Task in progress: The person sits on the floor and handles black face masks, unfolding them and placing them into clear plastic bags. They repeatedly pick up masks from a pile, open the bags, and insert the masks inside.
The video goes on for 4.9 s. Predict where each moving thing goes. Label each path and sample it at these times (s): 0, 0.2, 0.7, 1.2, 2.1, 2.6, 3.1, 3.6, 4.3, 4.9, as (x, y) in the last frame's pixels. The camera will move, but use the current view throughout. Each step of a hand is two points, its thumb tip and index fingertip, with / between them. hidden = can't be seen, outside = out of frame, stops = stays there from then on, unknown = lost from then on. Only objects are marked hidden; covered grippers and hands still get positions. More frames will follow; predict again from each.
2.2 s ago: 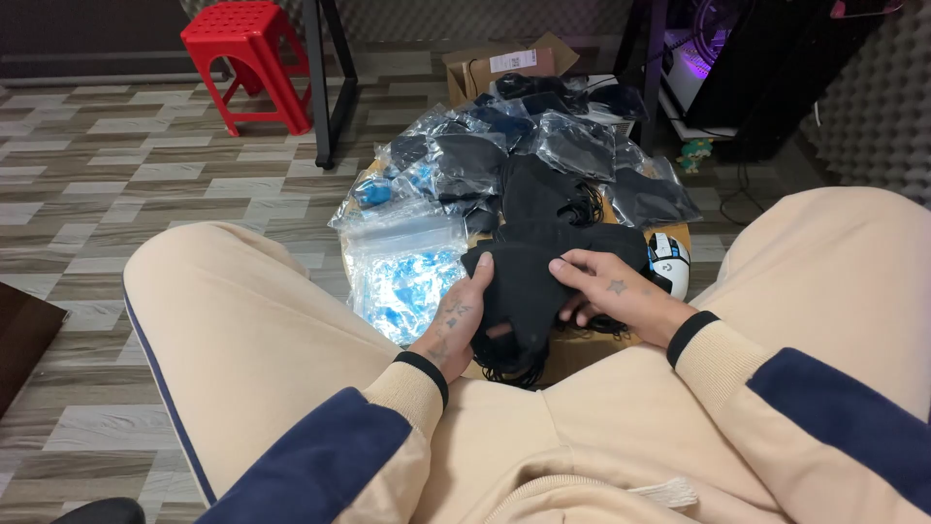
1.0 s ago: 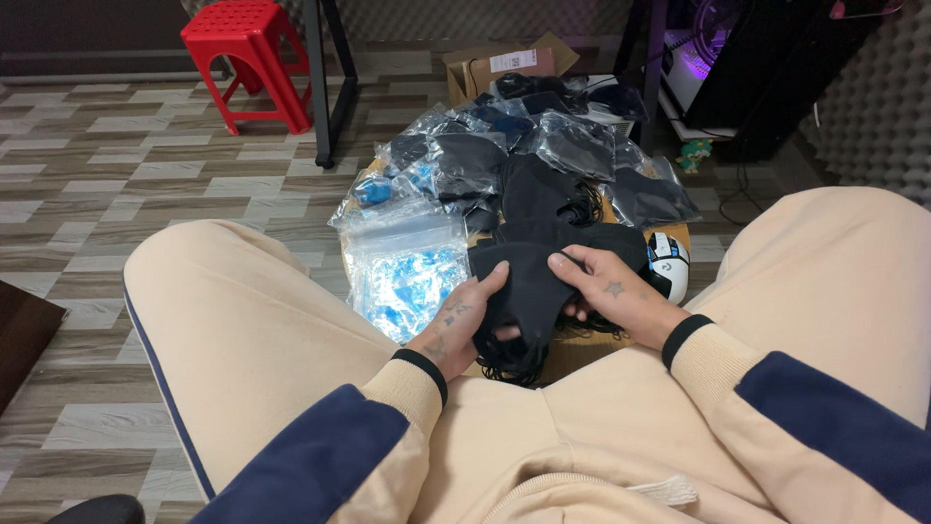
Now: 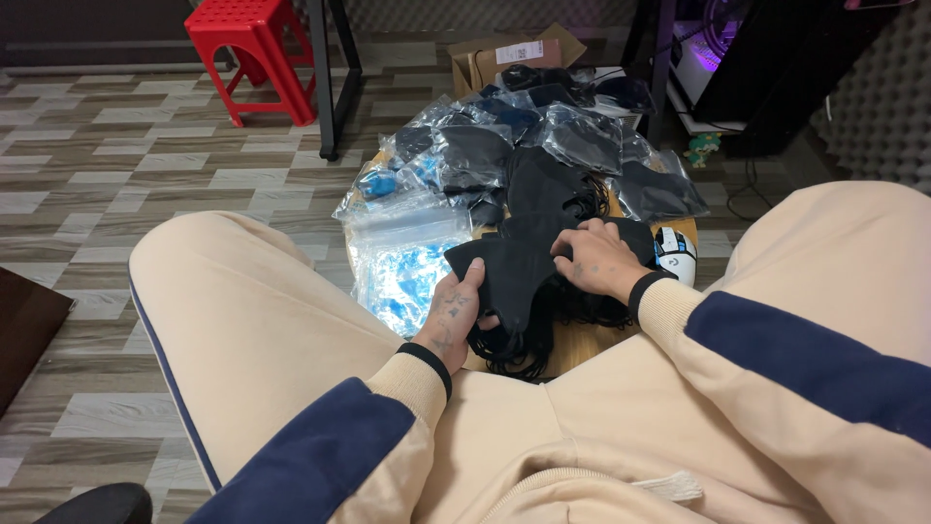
stack of black face masks: (505, 279) (504, 278) (502, 277) (484, 266) (517, 287) (524, 276) (526, 277) (526, 284) (507, 280) (506, 279)
black face mask: (604, 247) (603, 246) (562, 248) (564, 254) (522, 272) (525, 268) (527, 270) (526, 278) (507, 275) (506, 276)
black face mask: hidden hidden hidden hidden (616, 237) (616, 237) (616, 237) (616, 237) (616, 237) (590, 249)
left hand: (477, 261)/(486, 274) (477, 260)/(487, 273) (474, 256)/(479, 270) (462, 244)/(464, 259) (495, 240)/(505, 256) (474, 215)/(499, 211) (476, 216)/(511, 215) (513, 259)/(517, 272) (483, 259)/(486, 269) (483, 259)/(487, 271)
right hand: (557, 260)/(554, 253) (560, 260)/(554, 253) (586, 236)/(583, 215) (603, 233)/(595, 228) (562, 259)/(559, 259) (558, 254)/(548, 266) (550, 247)/(538, 271) (547, 252)/(543, 266) (563, 252)/(569, 225) (578, 247)/(591, 220)

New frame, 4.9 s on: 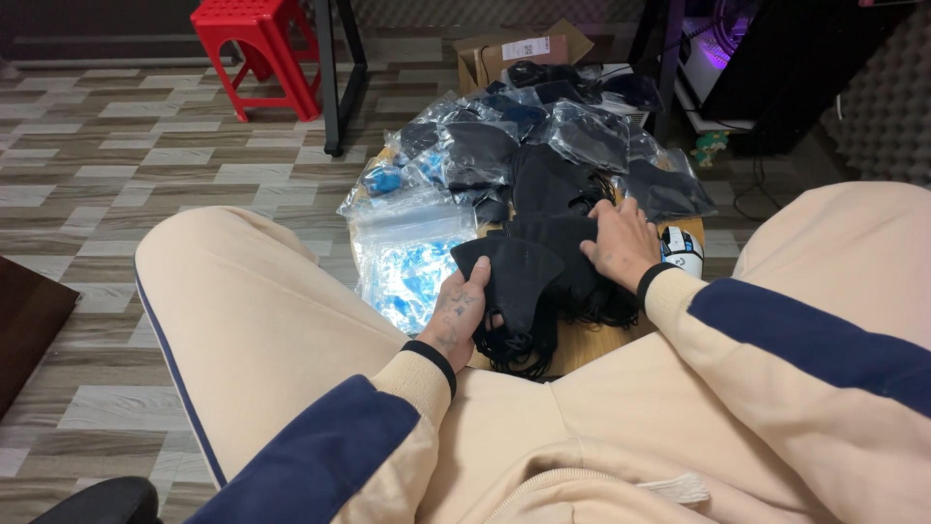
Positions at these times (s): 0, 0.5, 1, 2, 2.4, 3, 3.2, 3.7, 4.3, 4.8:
stack of black face masks: (511, 277) (488, 269) (513, 290) (531, 280) (531, 283) (531, 285) (527, 282) (510, 275) stops
black face mask: (511, 274) (489, 266) hidden hidden hidden hidden hidden hidden hidden hidden
black face mask: (596, 247) (609, 247) (537, 277) (536, 267) (539, 269) (535, 279) (529, 278) (509, 275) (504, 273) (501, 270)
black face mask: hidden hidden hidden (620, 237) (620, 237) (620, 237) (620, 237) (620, 237) (585, 248) (562, 239)
left hand: (488, 257)/(491, 269) (468, 254)/(467, 262) (514, 243)/(518, 259) (496, 209)/(515, 241) (488, 217)/(523, 215) (526, 231)/(536, 245) (517, 259)/(525, 269) (486, 257)/(483, 267) stops
right hand: (583, 245)/(596, 219) (633, 216)/(630, 208) (545, 250)/(546, 236) (555, 239)/(550, 256) (550, 241)/(540, 263) (552, 235)/(550, 252) (546, 236)/(546, 254) (571, 249)/(573, 228) (573, 254)/(585, 222) (599, 225)/(601, 215)

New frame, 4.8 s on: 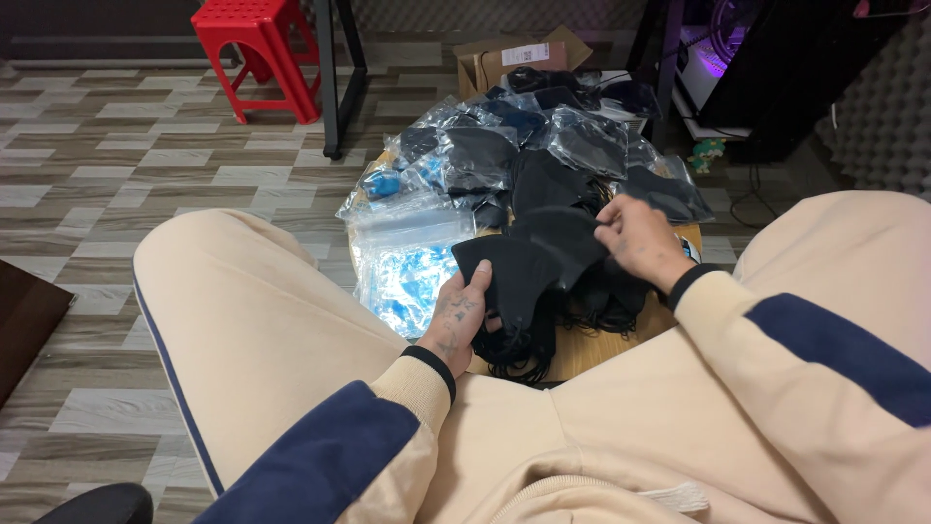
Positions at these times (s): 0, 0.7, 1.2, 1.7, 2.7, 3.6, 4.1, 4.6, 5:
stack of black face masks: (508, 279) (514, 296) (520, 290) (531, 285) (523, 287) (511, 279) (491, 272) (489, 270) (508, 299)
black face mask: (564, 245) (522, 271) (539, 270) (539, 279) (526, 283) (504, 273) (495, 268) (495, 266) hidden
black face mask: hidden hidden hidden (621, 240) (621, 240) (581, 247) (584, 236) (581, 259) (513, 282)
left hand: (489, 259)/(485, 268) (501, 244)/(490, 255) (515, 231)/(520, 255) (510, 241)/(526, 260) (502, 260)/(508, 277) (485, 259)/(491, 273) (469, 254)/(469, 265) (468, 252)/(468, 261) (489, 240)/(486, 251)
right hand: (599, 231)/(601, 220) (560, 267)/(561, 257) (571, 257)/(578, 253) (558, 255)/(555, 270) (555, 247)/(558, 262) (569, 251)/(581, 223) (623, 208)/(620, 201) (607, 228)/(601, 224) (546, 257)/(542, 250)

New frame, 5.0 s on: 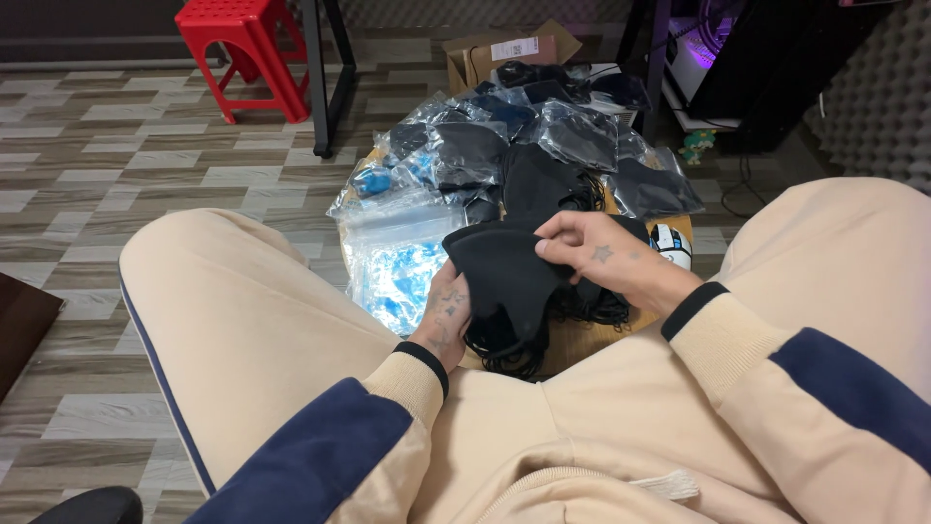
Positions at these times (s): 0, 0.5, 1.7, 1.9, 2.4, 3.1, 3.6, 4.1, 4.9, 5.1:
stack of black face masks: (502, 294) (517, 290) (532, 284) (538, 279) (558, 254) (562, 254) (561, 256) (562, 257) (563, 214) (579, 165)
black face mask: (506, 277) (519, 276) (532, 277) (539, 271) (559, 250) (563, 250) (562, 251) (563, 252) (564, 214) (580, 165)
clear plastic bag: (399, 263) (399, 263) (399, 263) (399, 263) (399, 263) (417, 270) (413, 267) (421, 264) (444, 222) (482, 222)
left hand: (481, 236)/(479, 246) (477, 207)/(497, 237) (517, 229)/(515, 229) (520, 258)/(517, 254) (476, 242)/(458, 246) (398, 264)/(358, 265) (374, 263)/(344, 259) (359, 244)/(358, 245) (428, 204)/(424, 197) (471, 215)/(466, 203)
right hand: (539, 251)/(535, 244) (548, 251)/(556, 242) (551, 244)/(552, 259) (560, 228)/(562, 238) (567, 246)/(568, 254) (575, 245)/(575, 252) (572, 246)/(576, 251) (571, 246)/(574, 251) (573, 212)/(576, 209) (588, 163)/(591, 162)

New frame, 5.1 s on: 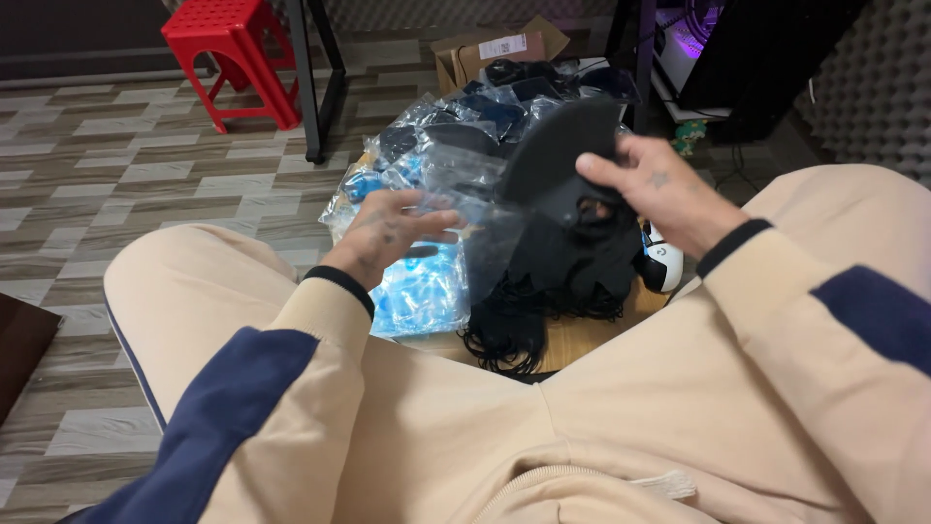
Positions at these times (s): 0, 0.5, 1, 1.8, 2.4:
stack of black face masks: (564, 163) (546, 199) (532, 220) (529, 218) (514, 186)
black face mask: (564, 163) (546, 199) (532, 220) (529, 218) (514, 186)
clear plastic bag: (463, 226) (513, 221) (522, 223) (538, 210) (511, 180)
left hand: (458, 217)/(453, 205) (527, 220)/(519, 199) (528, 204)/(520, 189) (518, 203)/(508, 195) (478, 180)/(467, 181)
right hand: (572, 161)/(576, 159) (553, 207)/(546, 197) (558, 224)/(543, 216) (542, 216)/(547, 202) (615, 194)/(616, 187)

